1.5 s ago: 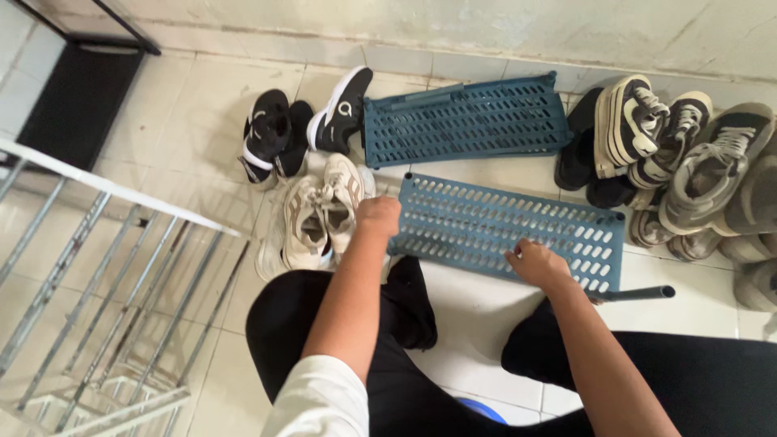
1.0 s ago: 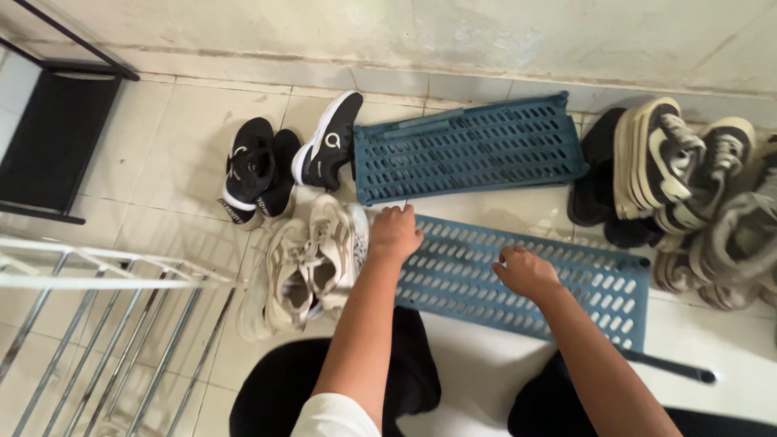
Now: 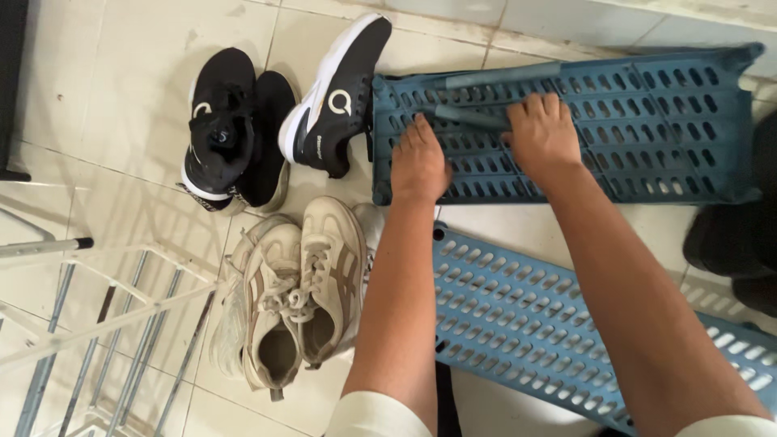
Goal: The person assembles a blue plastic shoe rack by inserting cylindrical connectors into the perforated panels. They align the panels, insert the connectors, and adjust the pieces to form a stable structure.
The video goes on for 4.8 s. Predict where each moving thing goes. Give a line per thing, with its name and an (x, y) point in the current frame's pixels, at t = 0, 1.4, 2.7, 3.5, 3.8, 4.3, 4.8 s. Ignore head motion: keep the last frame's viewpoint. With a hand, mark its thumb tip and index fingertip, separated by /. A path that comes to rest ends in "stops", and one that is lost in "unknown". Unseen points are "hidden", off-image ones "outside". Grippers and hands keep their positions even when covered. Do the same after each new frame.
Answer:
blue perforated shelf panel: (583, 337) (550, 327) (514, 324) (511, 326) (503, 322) (505, 329) (506, 321)
blue connector tube: (483, 120) outside hidden (734, 343) (733, 340) (720, 342) (723, 344)
left hand: (445, 163)/(416, 113) (563, 316)/(596, 269) (601, 339)/(626, 283) (648, 345)/(694, 297) (624, 335)/(662, 296) (622, 343)/(657, 300) (623, 344)/(650, 303)
right hand: (505, 136)/(514, 110) outside (744, 335)/(768, 348) (749, 362)/outside (749, 352)/outside (723, 361)/(751, 338) (729, 334)/(757, 346)

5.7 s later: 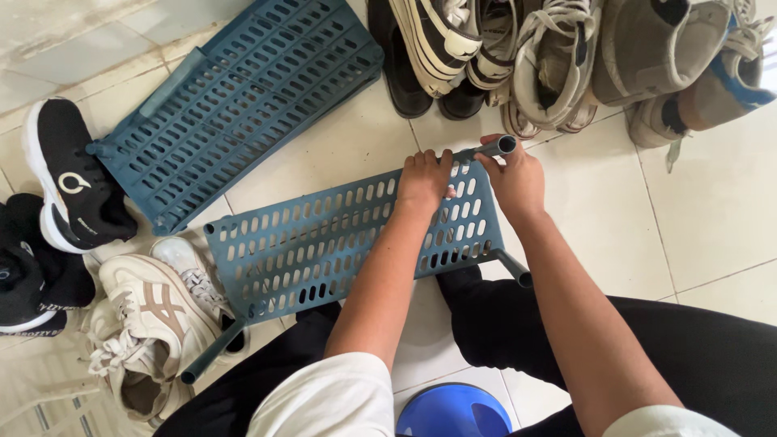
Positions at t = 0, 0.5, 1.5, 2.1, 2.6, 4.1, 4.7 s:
blue perforated shelf panel: (356, 237) (375, 231) (376, 243) (376, 243) (376, 243) (401, 211) (417, 200)
blue connector tube: (488, 149) (513, 151) (484, 136) stops
blue connector tube: (171, 83) (171, 83) (174, 80) (148, 129) (187, 408) (170, 246) (157, 246)
left hand: (451, 195)/(443, 152) (405, 198)/(380, 160) (241, 136)/(181, 100) (236, 149)/(182, 116) (296, 292)/(292, 270) (234, 272)/(202, 252) (245, 237)/(217, 224)
right hand: (477, 157)/(488, 144) (497, 159)/(525, 128) (234, 101)/(218, 54) (232, 96)/(220, 89) (241, 281)/(238, 276) (203, 234)/(197, 215) (200, 237)/(191, 221)

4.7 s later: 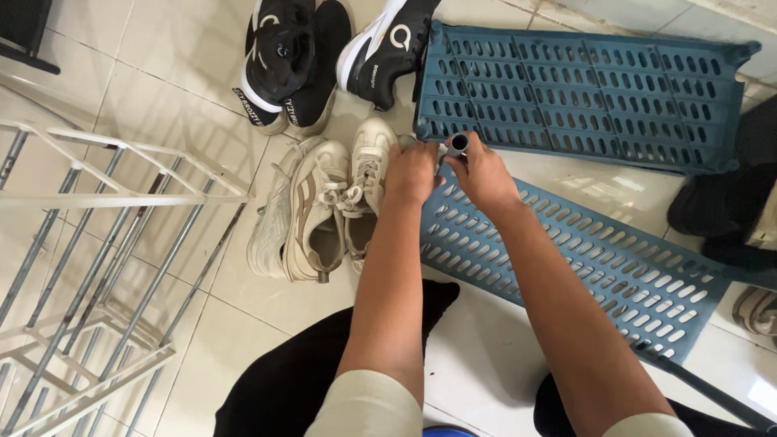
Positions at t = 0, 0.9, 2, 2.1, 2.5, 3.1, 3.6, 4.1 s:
left hand: (440, 181)/(432, 155) (435, 166)/(436, 150) (444, 168)/(444, 149) (444, 170)/(442, 153) (442, 178)/(442, 150) (441, 178)/(431, 158) (441, 167)/(437, 140) (446, 181)/(440, 154)
right hand: (448, 160)/(455, 144) (435, 162)/(444, 127) (436, 160)/(451, 147) (436, 157)/(448, 145) (444, 152)/(451, 134) (432, 154)/(439, 128) (432, 157)/(448, 140) (439, 154)/(456, 149)

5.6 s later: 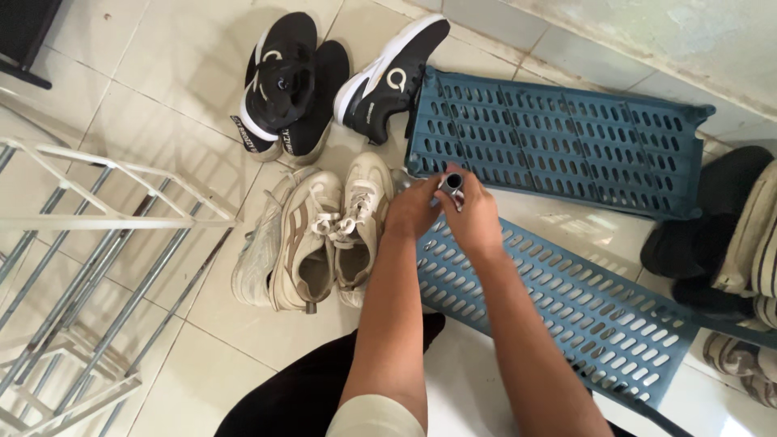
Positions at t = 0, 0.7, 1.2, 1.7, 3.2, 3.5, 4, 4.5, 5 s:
blue perforated shelf panel: (549, 297) (551, 300) (552, 305) (534, 315) stops
blue perforated shelf panel: (556, 143) (556, 143) (556, 143) (556, 143) outside outside (758, 381) (731, 366) (691, 344)
left hand: (442, 200)/(443, 175) (453, 202)/(447, 191) (434, 199)/(444, 190) (431, 199)/(429, 168) (629, 265)/(623, 148) (664, 354)/(607, 194) (522, 276)/(499, 261) (508, 270)/(509, 279) (449, 289)/(451, 263)
right hand: (438, 190)/(451, 169) (444, 201)/(452, 175) (440, 195)/(461, 187) (538, 207)/(539, 181) outside outside outside (633, 412)/(649, 369) (640, 383)/(623, 352)

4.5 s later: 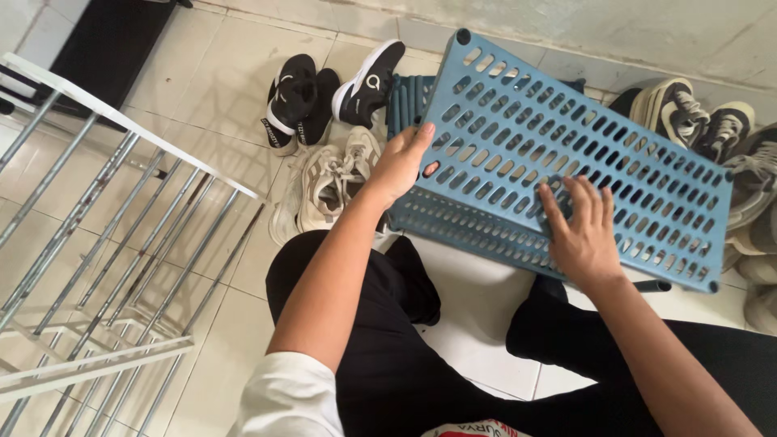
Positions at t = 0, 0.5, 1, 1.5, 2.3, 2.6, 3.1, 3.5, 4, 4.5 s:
blue perforated shelf panel: (577, 164) (563, 170) (564, 176) (559, 182) (551, 187) (552, 181) (550, 191) (549, 191) (552, 194) (557, 192)
left hand: (429, 123)/(439, 144) (412, 172)/(413, 167) (391, 204)/(392, 156) (396, 203)/(402, 167) (392, 205)/(395, 174) (398, 205)/(388, 162) (395, 171)/(384, 175) (394, 169)/(388, 182) (392, 169)/(392, 183) (390, 163)/(392, 166)
right hand: (552, 232)/(540, 186) (549, 211)/(526, 186) (531, 208)/(511, 185) (521, 225)/(503, 198) (503, 238)/(497, 200) (651, 228)/(692, 218) (690, 250)/(689, 255) (688, 257)/(700, 260) (685, 257)/(698, 261) (692, 263)/(707, 261)

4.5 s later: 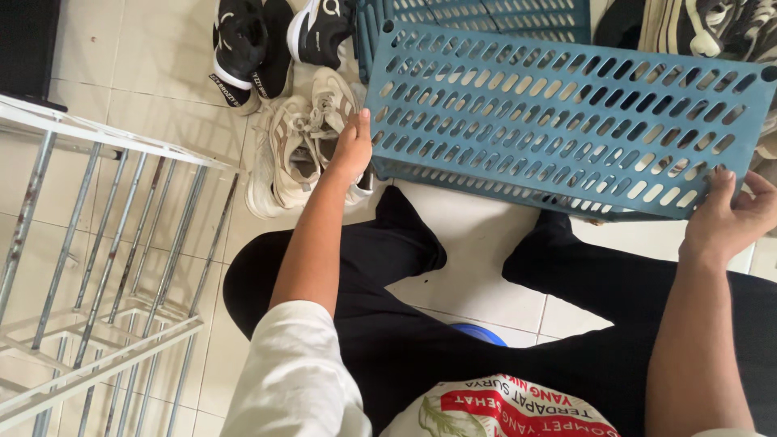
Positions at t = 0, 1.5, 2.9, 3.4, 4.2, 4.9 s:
blue perforated shelf panel: (510, 197) (510, 197) (510, 197) (510, 197) (550, 158) (526, 129)
blue perforated shelf panel: (562, 119) (526, 101) (536, 116) (536, 111) (548, 70) (517, 52)
left hand: (364, 111)/(370, 113) (373, 110)/(348, 92) (370, 96)/(343, 109) (370, 113)/(358, 129) (359, 142)/(347, 163) (355, 147)/(333, 160)
right hand: (721, 184)/(740, 179) (720, 159)/(684, 159) (695, 156)/(717, 147) (701, 140)/(706, 149) (754, 30)/outside outside

